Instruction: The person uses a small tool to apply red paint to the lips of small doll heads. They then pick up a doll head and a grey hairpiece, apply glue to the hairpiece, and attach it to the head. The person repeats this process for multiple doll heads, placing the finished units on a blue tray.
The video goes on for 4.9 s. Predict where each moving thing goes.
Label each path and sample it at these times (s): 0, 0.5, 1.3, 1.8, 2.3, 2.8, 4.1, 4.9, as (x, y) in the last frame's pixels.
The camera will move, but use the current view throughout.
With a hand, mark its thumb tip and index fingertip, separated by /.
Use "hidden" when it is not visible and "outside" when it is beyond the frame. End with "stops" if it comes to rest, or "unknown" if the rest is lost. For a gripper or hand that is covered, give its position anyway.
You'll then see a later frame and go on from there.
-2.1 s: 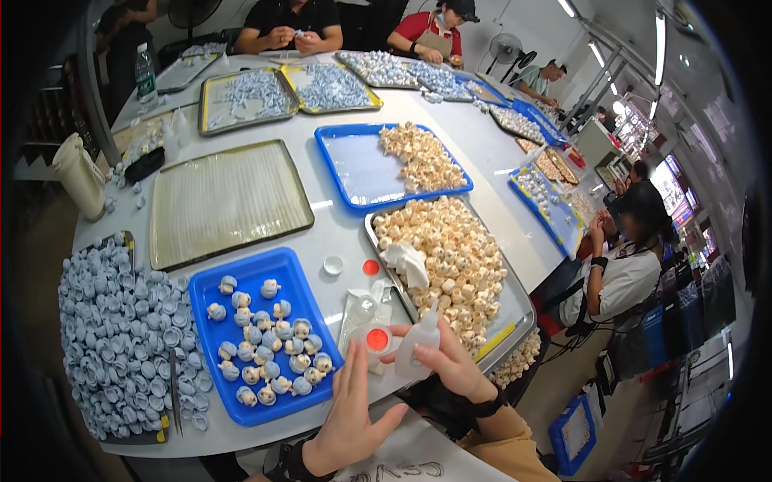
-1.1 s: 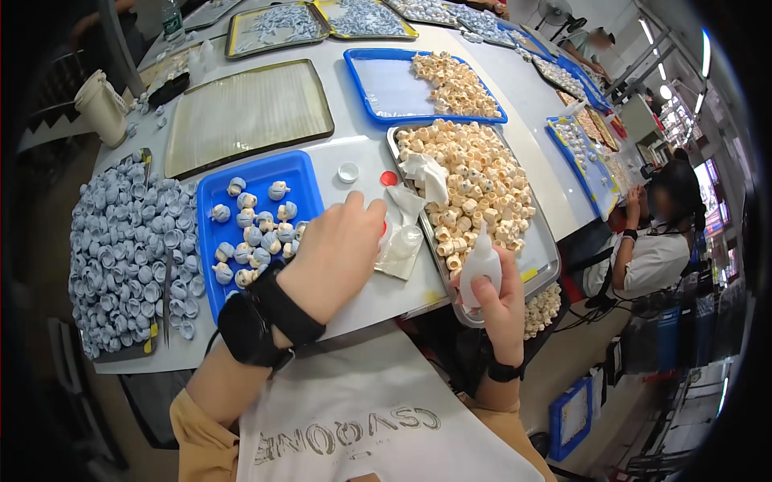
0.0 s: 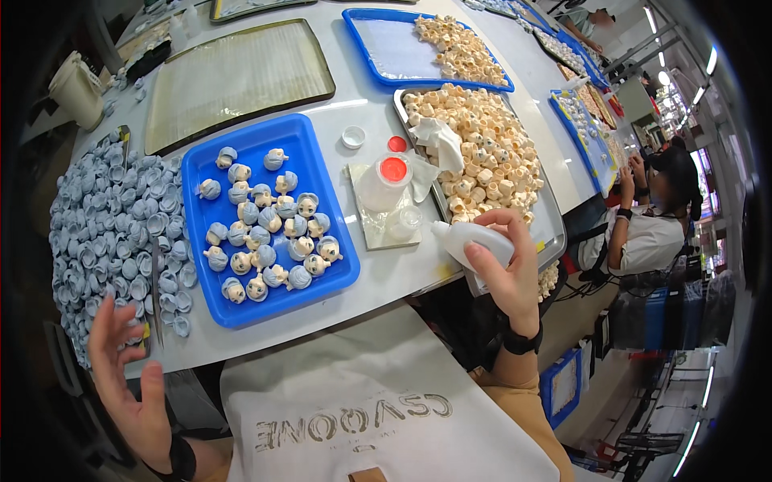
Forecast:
white glue squeeze bottle: (474, 245) (471, 237) (467, 236) (479, 230) (465, 242) (466, 247) (371, 129) (371, 129)
left hand: (154, 363)/(112, 301) (152, 358)/(138, 336) (149, 355)/(134, 336) (120, 452)/(136, 451) unknown
right hand: (469, 246)/(480, 222) (467, 239)/(480, 216) (464, 239)/(476, 216) (479, 237)/(483, 210) (471, 241)/(474, 220) (475, 244)/(480, 223) (478, 161)/(477, 124) (312, 342)/(299, 315)

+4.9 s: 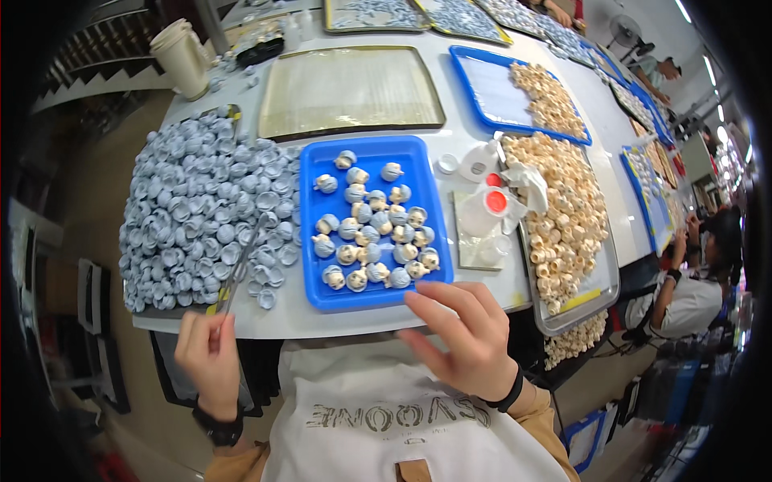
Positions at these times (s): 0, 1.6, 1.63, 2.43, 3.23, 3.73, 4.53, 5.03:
metal tweezers: (240, 265) (456, 238) (456, 239) (457, 234) (452, 242) (457, 269) stops
bunch of blue-grey hairpieces: hidden hidden hidden (271, 252) (245, 267) (221, 286) (171, 329) (304, 314)
left hand: (230, 324)/(225, 325) (288, 287)/(289, 245) (289, 287)/(291, 244) (284, 276)/(289, 253) (262, 274)/(265, 259) (255, 274)/(258, 262) (143, 299)/(158, 290) (284, 270)/(317, 254)
right hand: (409, 333)/(410, 305) (464, 289)/(467, 267) (464, 289)/(466, 266) (466, 281)/(463, 266) (450, 286)/(452, 269) (553, 304)/(573, 286) (591, 276)/(600, 272) (435, 349)/(433, 315)

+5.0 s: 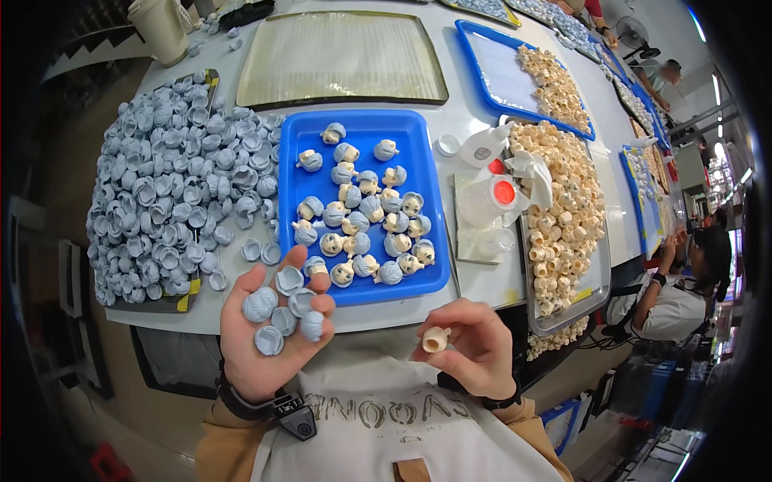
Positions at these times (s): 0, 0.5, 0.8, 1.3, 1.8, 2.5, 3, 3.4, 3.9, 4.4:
plastic-wrapped yellowish pad: (475, 233) (475, 233) (475, 233) (475, 233) (469, 238) (467, 246) stops
bunch of blue-grey hairpieces: (282, 312) (326, 329) (354, 343) (350, 342) (328, 341) (352, 348) (324, 337) (326, 333) (348, 338) (356, 345)
cream doll head: (435, 340) (427, 340) (399, 369) (563, 314) (527, 261) (531, 268) (501, 263) (497, 265) (510, 265) (404, 342)
left hand: (259, 262)/(297, 244) (316, 292)/(371, 285) (368, 338)/(400, 327) (348, 330)/(379, 319) (312, 317)/(355, 287) (349, 341)/(384, 310) (325, 337)/(353, 292) (336, 332)/(348, 308) (362, 349)/(371, 297) (395, 357)/(385, 313)
right hand: (427, 355)/(427, 319) (407, 360)/(401, 312) (393, 373)/(405, 334) (545, 310)/(549, 297) (540, 253)/(522, 246) (526, 269)/(536, 255) (499, 267)/(506, 248) (498, 273)/(507, 252) (502, 275)/(518, 252) (406, 355)/(413, 316)

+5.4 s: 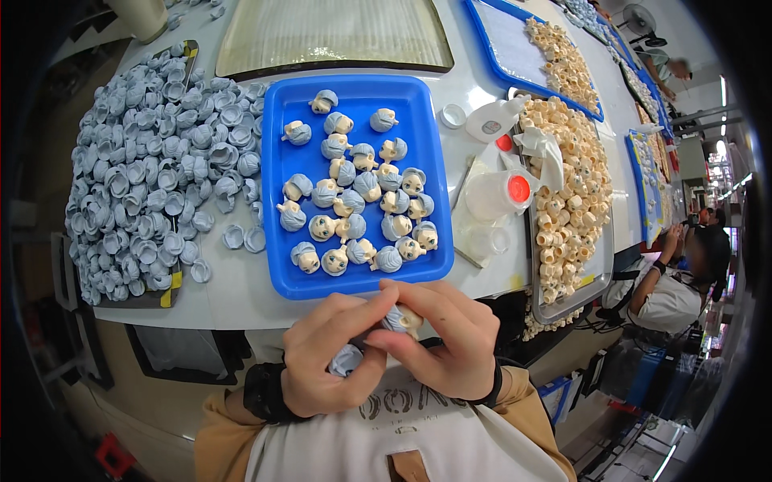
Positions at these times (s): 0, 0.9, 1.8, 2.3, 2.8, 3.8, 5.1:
bunch of blue-grey hairpieces: (345, 359) (332, 375) (357, 356) (272, 287) (285, 298) (329, 321) (345, 326)
cream doll head: (404, 319) (379, 225) stops
cream doll head: hidden hidden hidden hidden (604, 264) (509, 244) (388, 321)
left hand: (374, 338)/(392, 292) (350, 410)/(361, 375) (353, 356)/(386, 327) (244, 242)/(291, 230) (250, 254)/(308, 239) (308, 318)/(346, 291) (352, 312)/(390, 292)
right hand: (371, 341)/(387, 282) (354, 393)/(349, 362) (400, 371)/(413, 358) (589, 262)/(593, 242) (604, 265)/(606, 256) (506, 258)/(516, 235) (386, 344)/(397, 293)

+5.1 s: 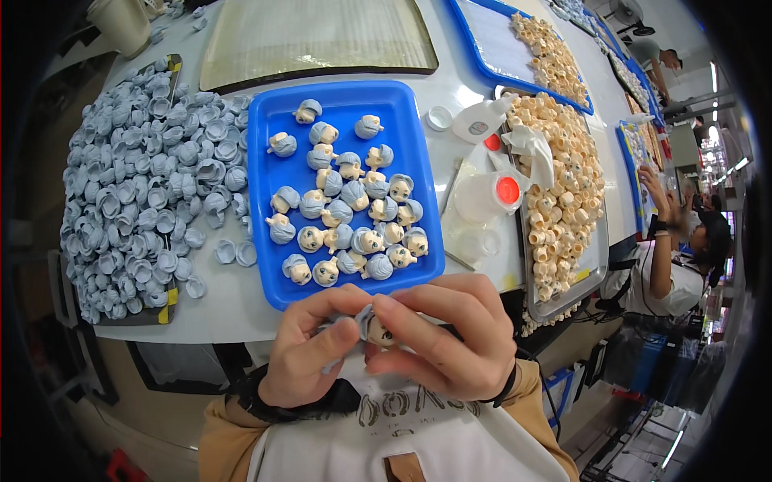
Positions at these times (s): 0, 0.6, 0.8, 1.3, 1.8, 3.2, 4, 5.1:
bunch of blue-grey hairpieces: (338, 337) (340, 367) (249, 317) (282, 322) (315, 327) (253, 307) (344, 318) (338, 360)
cream doll head: (380, 330) (400, 321) (382, 296) (344, 243) stops
cream doll head: hidden hidden hidden hidden hidden (498, 249) (411, 336) (402, 318)
left hand: (343, 325)/(381, 302) (344, 333)/(373, 344) (216, 292)/(255, 255) (254, 267)/(303, 258) (288, 283)/(353, 272) (238, 268)/(269, 223) (364, 337)/(370, 284) (321, 319)/(364, 326)
right hand: (380, 353)/(387, 304) (369, 332)/(389, 291) (365, 293)/(359, 254) (612, 251)/(621, 228) (610, 263)/(613, 243) (490, 255)/(507, 243) (388, 381)/(415, 309) (378, 332)/(399, 284)

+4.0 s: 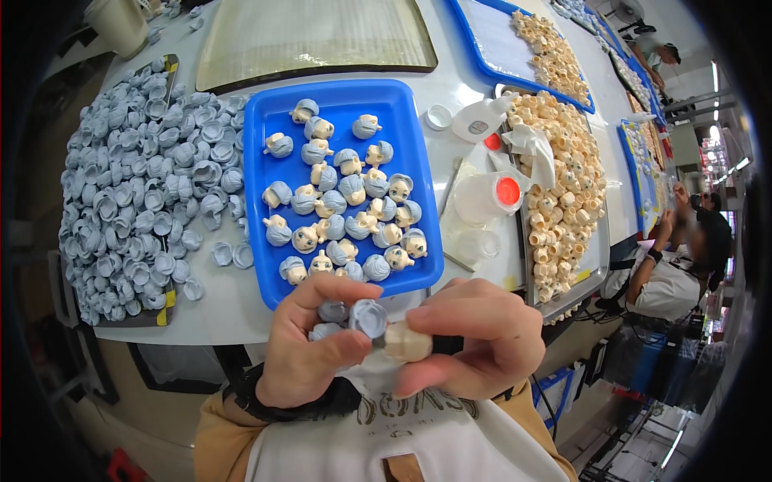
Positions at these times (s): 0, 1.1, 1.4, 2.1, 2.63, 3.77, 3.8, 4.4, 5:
bunch of blue-grey hairpieces: (341, 322) (336, 363) (244, 319) (285, 332) (356, 369) (361, 348) (361, 348) (376, 371) (370, 348)
cream doll head: (408, 342) (400, 321) (345, 277) (346, 273) stops
cream doll head: hidden hidden hidden hidden hidden (564, 285) (564, 284) (581, 354) (476, 315)
left hand: (362, 341)/(368, 286) (319, 323)/(362, 329) (193, 267)/(231, 276) (235, 290)/(296, 288) (338, 345)/(370, 319) (372, 367)/(377, 327) (373, 366)/(378, 326) (397, 397)/(412, 354) (385, 368)/(404, 315)
right hand: (385, 385)/(412, 315) (376, 335)/(397, 287) (358, 300)/(348, 254) (347, 291)/(332, 242) (370, 369)/(369, 337) (566, 282)/(567, 272) (566, 283)/(567, 272) (569, 391)/(582, 347) (472, 322)/(484, 292)

